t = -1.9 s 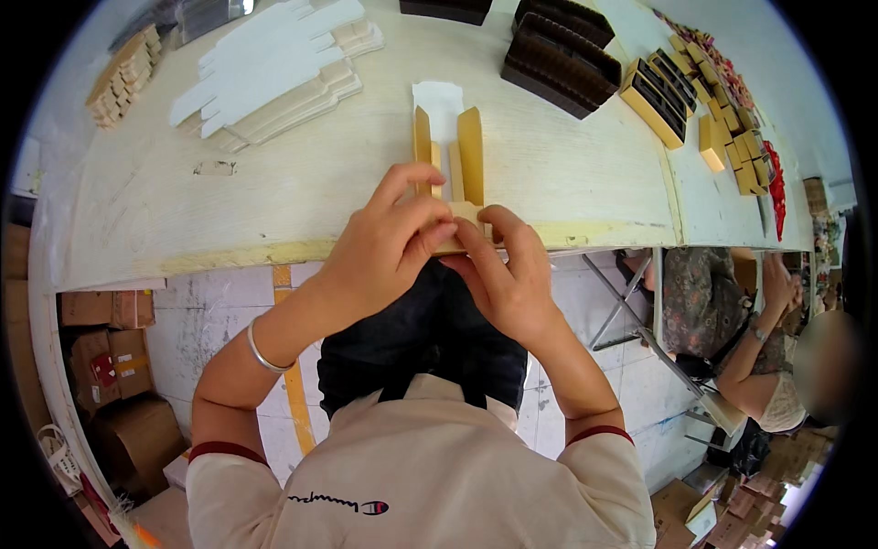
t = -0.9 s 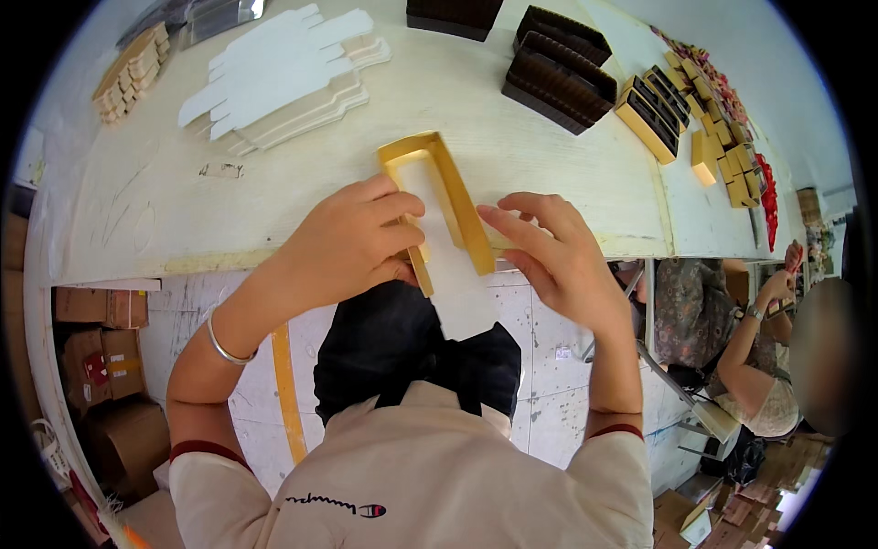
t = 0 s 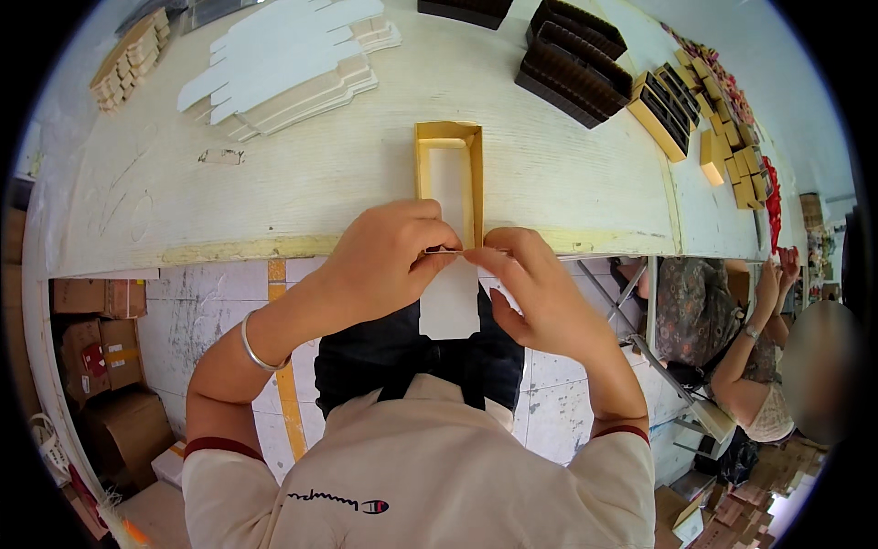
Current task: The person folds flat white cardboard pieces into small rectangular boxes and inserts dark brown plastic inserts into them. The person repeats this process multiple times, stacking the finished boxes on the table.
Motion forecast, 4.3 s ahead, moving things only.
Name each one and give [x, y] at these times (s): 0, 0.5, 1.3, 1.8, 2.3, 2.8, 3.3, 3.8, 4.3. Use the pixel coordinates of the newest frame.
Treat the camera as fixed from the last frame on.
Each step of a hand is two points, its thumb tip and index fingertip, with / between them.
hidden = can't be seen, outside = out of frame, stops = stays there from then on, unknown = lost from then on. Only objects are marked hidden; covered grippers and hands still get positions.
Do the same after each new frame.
gold and white cardboard box: [450, 195] [452, 186] [465, 195] [456, 208] [454, 210] [451, 208] [446, 213] [440, 228] [446, 231]
dark brown plastic insert: [578, 65] [578, 65] [578, 65] [578, 65] [578, 65] [582, 64] [548, 227] [511, 236] [490, 235]
left hand: [448, 256]/[448, 250] [440, 239]/[448, 197] [430, 266]/[417, 240] [417, 246]/[452, 173] [420, 252]/[445, 182] [410, 249]/[406, 164] [423, 255]/[441, 159] [430, 265]/[453, 181] [444, 265]/[480, 192]
right hand: [490, 291]/[472, 254] [463, 242]/[478, 215] [511, 165]/[505, 136] [503, 247]/[481, 152] [493, 245]/[484, 160] [609, 97]/[620, 96] [582, 204]/[583, 212] [537, 255]/[527, 188] [518, 222]/[513, 201]

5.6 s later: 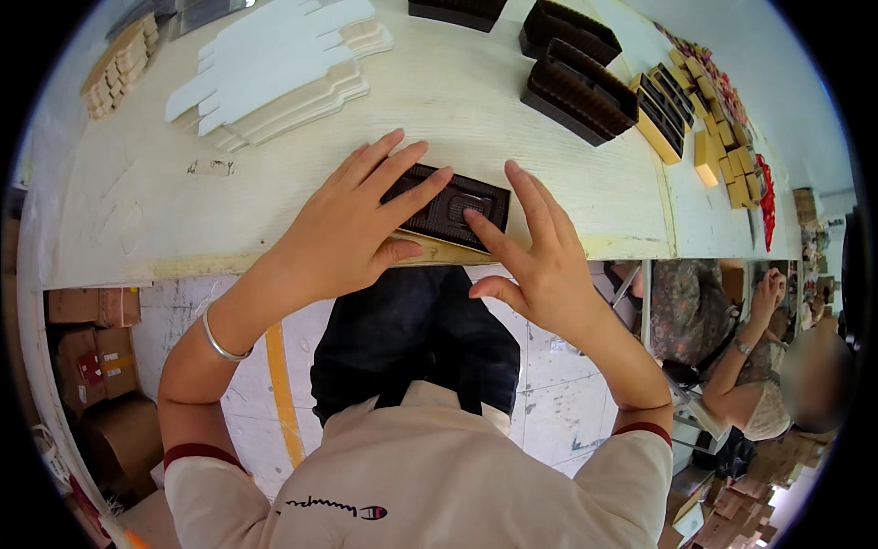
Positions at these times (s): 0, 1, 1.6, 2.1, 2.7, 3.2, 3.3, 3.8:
gold and white cardboard box: [442, 220] [692, 135] [707, 152] [702, 161] stops
dark brown plastic insert: [446, 207] [700, 131] [715, 151] stops
gold and white cardboard box: [272, 62] [269, 52] [318, 28] [465, 194] [464, 190] [453, 208] [425, 211] [431, 211]
left hand: [409, 239]/[448, 174] [240, 117]/[238, 106] [236, 124]/[234, 126] [425, 245]/[432, 231] [437, 240]/[424, 240] [400, 201]/[404, 149] [380, 193]/[396, 140] [410, 179]/[433, 154]
right hand: [478, 273]/[477, 216] [676, 129]/[684, 112] [658, 194]/[682, 164] [489, 286]/[504, 248] [510, 256]/[515, 252] [422, 326]/[402, 287] [457, 333]/[439, 277] [464, 232]/[467, 217]

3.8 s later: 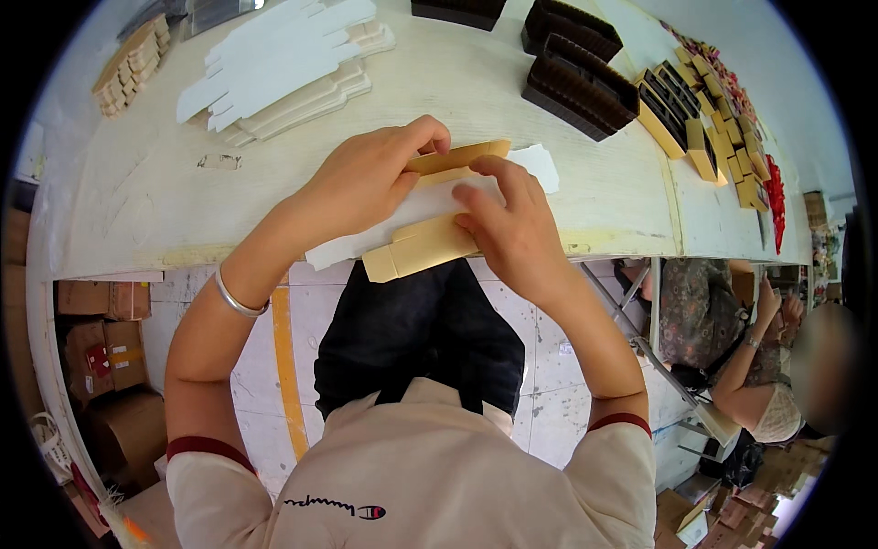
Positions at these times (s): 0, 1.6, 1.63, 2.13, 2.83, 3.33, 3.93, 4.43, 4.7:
gold and white cardboard box: [432, 206] [455, 195] [454, 192] [441, 184] [438, 173] [438, 172] [444, 177] [403, 199] [396, 198]
left hand: [409, 174]/[432, 149] [420, 285]/[436, 244] [428, 285]/[440, 243] [438, 259]/[425, 245] [425, 222]/[426, 182] [438, 235]/[431, 216] [391, 216]/[383, 196] [375, 231]/[383, 221] [355, 266]/[370, 244]
right hand: [462, 226]/[465, 211] [447, 277]/[460, 249] [441, 277]/[455, 252] [472, 300]/[447, 249] [448, 231]/[457, 191] [448, 244]/[444, 219] [525, 191]/[526, 177] [467, 246]/[440, 216] [449, 253]/[423, 222]

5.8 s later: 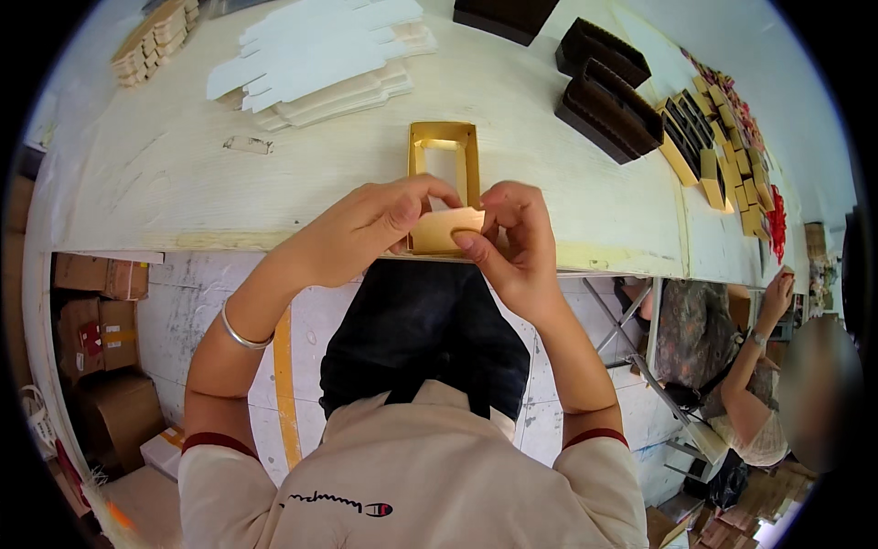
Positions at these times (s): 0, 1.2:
left hand: [438, 236]/[440, 215] [377, 196]/[431, 114]
right hand: [456, 242]/[476, 201] [633, 135]/[636, 132]

